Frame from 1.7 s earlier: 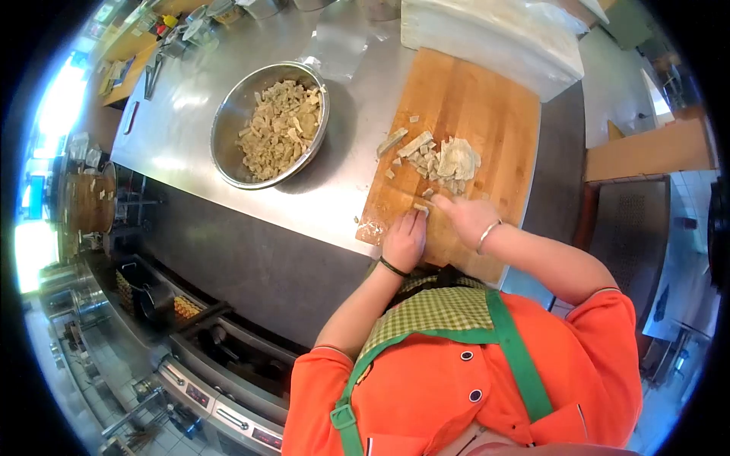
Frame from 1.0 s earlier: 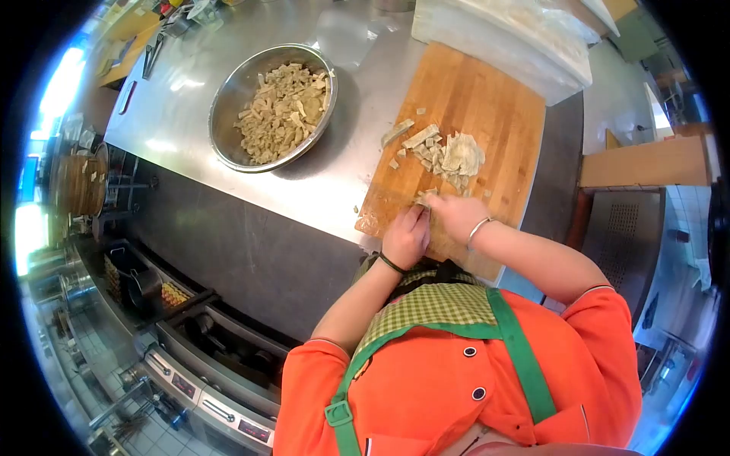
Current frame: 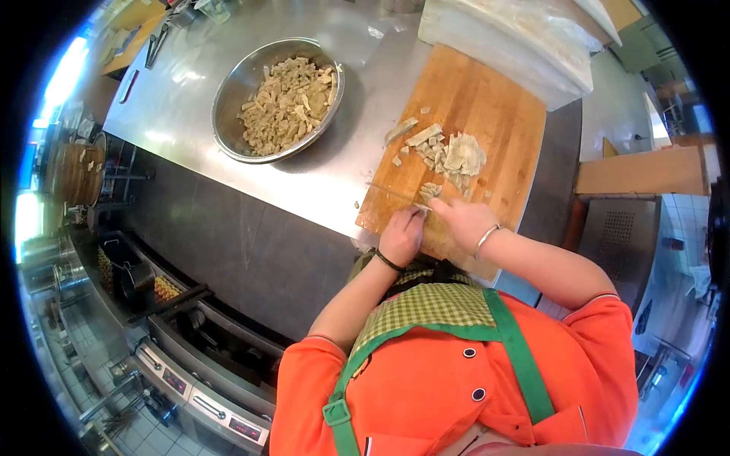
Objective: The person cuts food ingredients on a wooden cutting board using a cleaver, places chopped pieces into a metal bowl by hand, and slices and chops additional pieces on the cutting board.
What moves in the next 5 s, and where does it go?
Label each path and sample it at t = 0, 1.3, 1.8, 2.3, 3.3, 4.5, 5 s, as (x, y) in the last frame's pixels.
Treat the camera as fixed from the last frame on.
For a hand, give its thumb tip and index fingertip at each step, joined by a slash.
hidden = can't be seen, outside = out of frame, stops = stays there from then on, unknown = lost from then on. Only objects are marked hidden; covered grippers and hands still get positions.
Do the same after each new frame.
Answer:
steel cleaver: (401, 197) (400, 197) (401, 196) (461, 208) (435, 179) (398, 182) (399, 192)
thick pale food strip: (424, 135) (424, 135) (424, 135) (428, 133) (419, 192) (420, 200) (419, 202)
left hand: (418, 223)/(421, 214) (419, 224)/(421, 214) (415, 228)/(417, 219) (413, 139)/(417, 133) (422, 212)/(428, 200) (416, 222)/(421, 202) (418, 223)/(421, 204)
right hand: (448, 218)/(435, 203) (447, 222)/(436, 209) (440, 226)/(432, 210) (487, 235)/(487, 217) (468, 214)/(460, 204) (437, 203)/(425, 191) (445, 212)/(431, 197)

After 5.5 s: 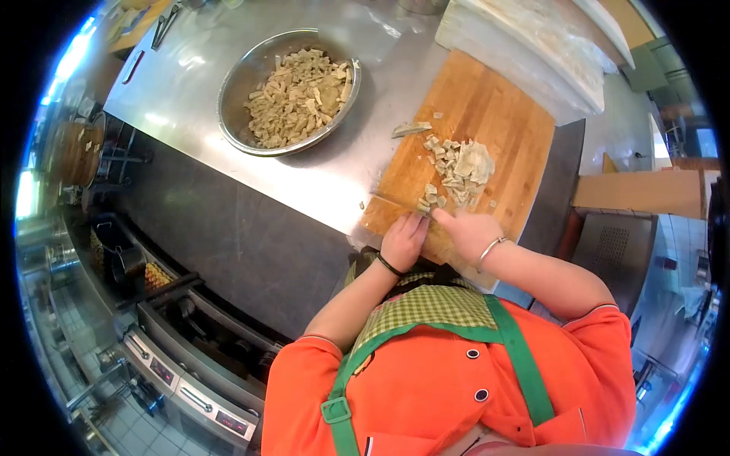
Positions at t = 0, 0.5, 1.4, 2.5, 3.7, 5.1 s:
steel cleaver: (404, 206) (406, 205) (402, 192) (404, 209) (394, 202) (419, 228)
left hand: (420, 232)/(425, 215) (420, 231)/(424, 216) (419, 233)/(422, 218) (416, 236)/(421, 223) (413, 243)/(418, 229) (412, 131)/(418, 122)
right hand: (451, 226)/(440, 213) (451, 227)/(439, 215) (443, 220)/(430, 206) (447, 237)/(435, 222) (433, 226)/(423, 212) (450, 252)/(448, 239)

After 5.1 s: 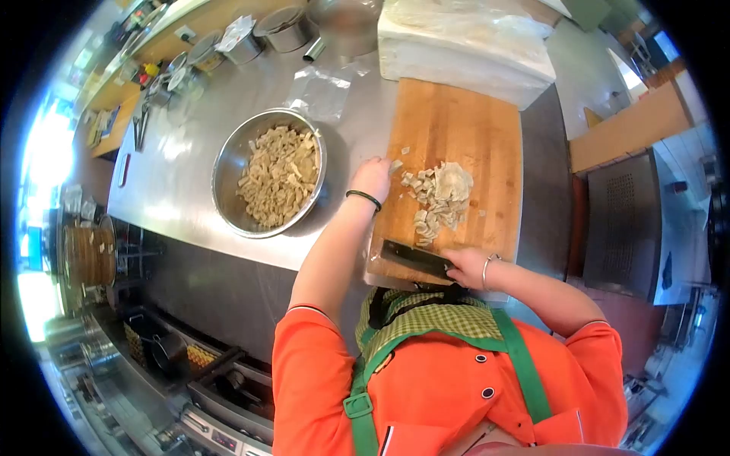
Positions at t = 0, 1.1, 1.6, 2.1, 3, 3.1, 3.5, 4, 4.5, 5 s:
steel cleaver: (417, 260) (403, 229) (392, 229) (387, 231) (402, 233) (397, 236) (404, 208) (393, 211) (385, 232) (387, 232)
tapered grayish food strip: (391, 168) (416, 235) (415, 237) (413, 241) (416, 240) (416, 239) (414, 244) stops
left hand: (385, 175)/(388, 165) (419, 254)/(421, 239) (417, 257)/(419, 241) (414, 262)/(415, 245) (412, 263)/(415, 247) stops
right hand: (451, 273)/(446, 261) (442, 243)/(433, 230) (433, 245)/(422, 232) (426, 246)/(418, 237) (439, 244)/(429, 230) (440, 254)/(427, 241) (431, 230)/(428, 217) (424, 243)/(419, 231) (419, 245)/(413, 235) (421, 248)/(413, 238)

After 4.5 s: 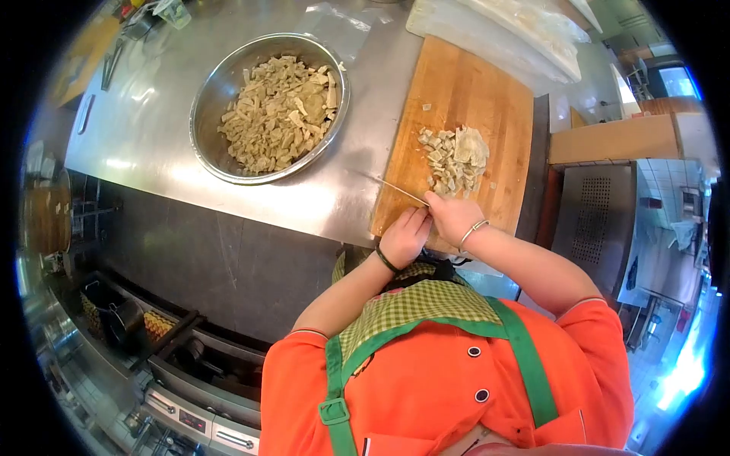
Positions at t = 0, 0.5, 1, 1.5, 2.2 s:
steel cleaver: (399, 190) (403, 191) (409, 200) (414, 200) (406, 200)
right hand: (436, 210)/(430, 198) (439, 214)/(430, 201) (446, 227)/(442, 216) (452, 222)/(448, 205) (438, 225)/(434, 211)

